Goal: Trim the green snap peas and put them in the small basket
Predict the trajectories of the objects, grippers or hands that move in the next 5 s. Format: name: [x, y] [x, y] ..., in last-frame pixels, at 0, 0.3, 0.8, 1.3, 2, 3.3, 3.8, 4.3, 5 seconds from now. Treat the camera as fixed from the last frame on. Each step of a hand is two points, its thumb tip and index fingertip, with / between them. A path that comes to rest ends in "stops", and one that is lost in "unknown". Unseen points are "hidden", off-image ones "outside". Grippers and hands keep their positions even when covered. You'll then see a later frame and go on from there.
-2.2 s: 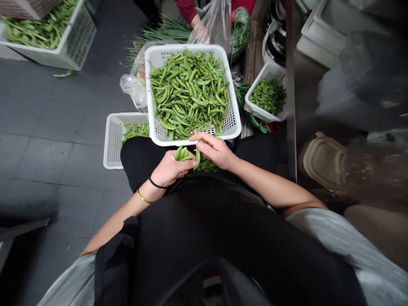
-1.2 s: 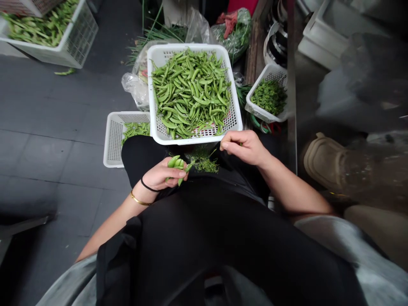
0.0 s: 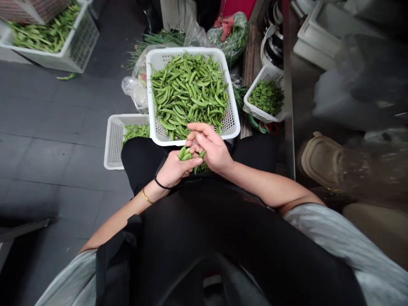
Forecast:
bunch of green snap peas: [185, 154] [175, 151] [179, 164] [185, 175] [161, 152] [157, 151] [180, 162] [153, 151] [174, 140]
green snap pea pod: [201, 155] [190, 158] [186, 174] hidden hidden hidden hidden hidden hidden
left hand: [205, 162]/[196, 163] [191, 150]/[184, 160] [192, 169]/[187, 171] [200, 178]/[196, 177] [170, 149]/[172, 149] [176, 148]/[176, 146] [195, 172]/[187, 170] [153, 141]/[161, 148] [189, 140]/[187, 140]
right hand: [198, 134]/[189, 123] [194, 162]/[199, 161] [219, 142]/[219, 147] [197, 169]/[204, 177] [192, 131]/[191, 128] [211, 147]/[212, 144] [192, 158]/[195, 161] [201, 142]/[202, 141] [190, 145]/[193, 149]

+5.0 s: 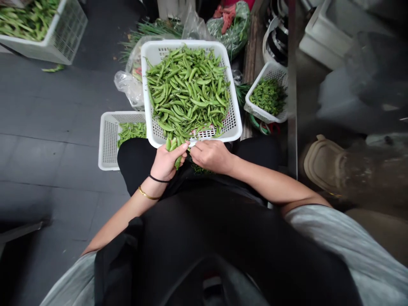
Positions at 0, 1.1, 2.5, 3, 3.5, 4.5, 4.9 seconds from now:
bunch of green snap peas: [173, 145] [154, 154] [120, 136] [130, 125] [148, 150] [173, 163] [166, 160]
left hand: [190, 146]/[188, 145] [174, 154]/[172, 149] [134, 134]/[132, 130] [138, 125]/[139, 124] [164, 153]/[161, 149] [191, 159]/[189, 160] [182, 159]/[180, 156]
right hand: [191, 150]/[194, 152] [213, 162]/[216, 163] unknown

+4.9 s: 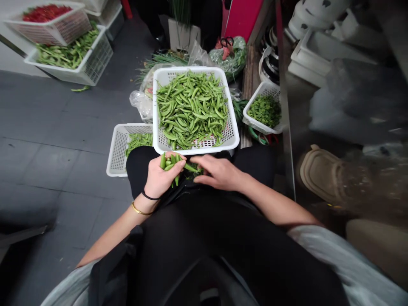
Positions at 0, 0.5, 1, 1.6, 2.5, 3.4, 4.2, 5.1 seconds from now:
bunch of green snap peas: [169, 162] [178, 169] [116, 136] hidden hidden hidden hidden hidden
green snap pea pod: hidden hidden hidden [174, 138] [190, 168] [180, 158] [146, 153] [176, 169]
green snap pea pod: hidden hidden hidden hidden [210, 147] [200, 162] [207, 165] [185, 180]
left hand: [183, 162]/[181, 160] [189, 170]/[184, 171] [124, 136]/[117, 132] [175, 145]/[178, 147] [190, 154]/[195, 160] [177, 160]/[180, 156] [158, 154]/[162, 154] [189, 174]/[192, 175]
right hand: [200, 177]/[202, 170] [194, 167]/[196, 170] [207, 155]/[210, 157] [181, 144]/[187, 144] [200, 154]/[200, 154] [195, 166]/[198, 167] [205, 176]/[202, 161] [210, 161]/[212, 169]

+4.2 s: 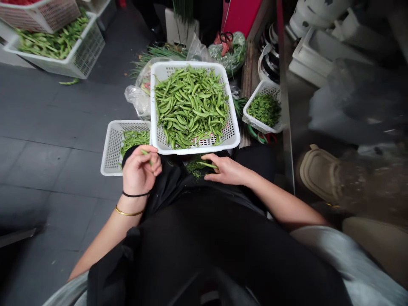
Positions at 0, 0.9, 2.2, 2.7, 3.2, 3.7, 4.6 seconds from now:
green snap pea pod: [145, 153] [177, 169] hidden hidden hidden hidden hidden
green snap pea pod: [208, 165] [186, 181] [175, 177] [178, 164] hidden hidden hidden
handful of green snap peas: hidden hidden hidden hidden [169, 157] [175, 153] [177, 166]
left hand: [158, 154]/[162, 154] [191, 174]/[194, 175] [183, 161]/[188, 179] [179, 144]/[185, 156] [180, 153]/[185, 155] [190, 149]/[186, 150] [192, 170]/[194, 172]
right hand: [206, 176]/[203, 161] [213, 161]/[215, 169] [187, 160]/[189, 168] [189, 152]/[194, 159] [205, 126]/[205, 120] [192, 158]/[198, 154] [218, 148]/[220, 151]

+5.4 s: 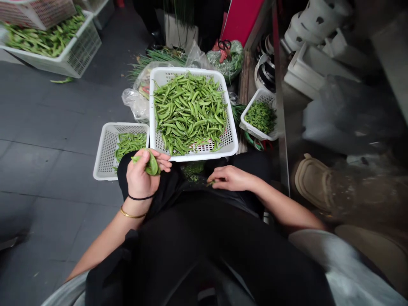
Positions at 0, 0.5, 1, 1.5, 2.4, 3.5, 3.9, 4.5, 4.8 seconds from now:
handful of green snap peas: [148, 164] [166, 169] [175, 166] [178, 180] [163, 164] [175, 165] [175, 180] [178, 184] [150, 162]
left hand: [157, 154]/[164, 156] [183, 165]/[184, 169] [192, 164]/[192, 167] [194, 181]/[194, 183] [171, 154]/[172, 159] [190, 164]/[186, 168] [187, 184]/[187, 188] [195, 184]/[195, 183] [159, 156]/[160, 160]
right hand: [212, 186]/[209, 182] [200, 122]/[198, 122] [197, 180]/[198, 183] [215, 171]/[210, 165] [200, 183]/[205, 179] [192, 175]/[195, 179] [224, 159]/[222, 163] [197, 178]/[195, 185] [208, 185]/[201, 180]

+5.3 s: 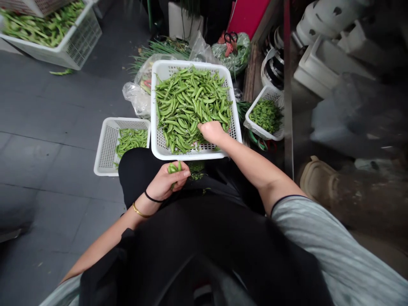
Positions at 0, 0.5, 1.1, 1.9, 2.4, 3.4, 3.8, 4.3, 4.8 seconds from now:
handful of green snap peas: [174, 170] [176, 169] [179, 173] [176, 182] [154, 164] [184, 176] [160, 166] [191, 190] [151, 166]
green snap pea pod: hidden [197, 174] [192, 187] [191, 181] hidden hidden hidden hidden hidden
green snap pea pod: hidden hidden hidden hidden hidden [195, 188] [183, 165] [195, 186] [159, 167]
left hand: [191, 172]/[188, 174] [194, 170]/[191, 169] [196, 177]/[195, 178] [191, 179]/[191, 175] [170, 156]/[168, 156] [201, 178]/[201, 176] [179, 160]/[176, 158] [196, 189]/[197, 186] [151, 148]/[155, 157]
right hand: [203, 130]/[202, 130] [210, 182]/[204, 176] [198, 175]/[199, 177] [197, 183]/[201, 183] [208, 179]/[208, 174] [202, 168]/[203, 170] [231, 160]/[229, 161] [197, 180]/[203, 182] [213, 164]/[215, 159]

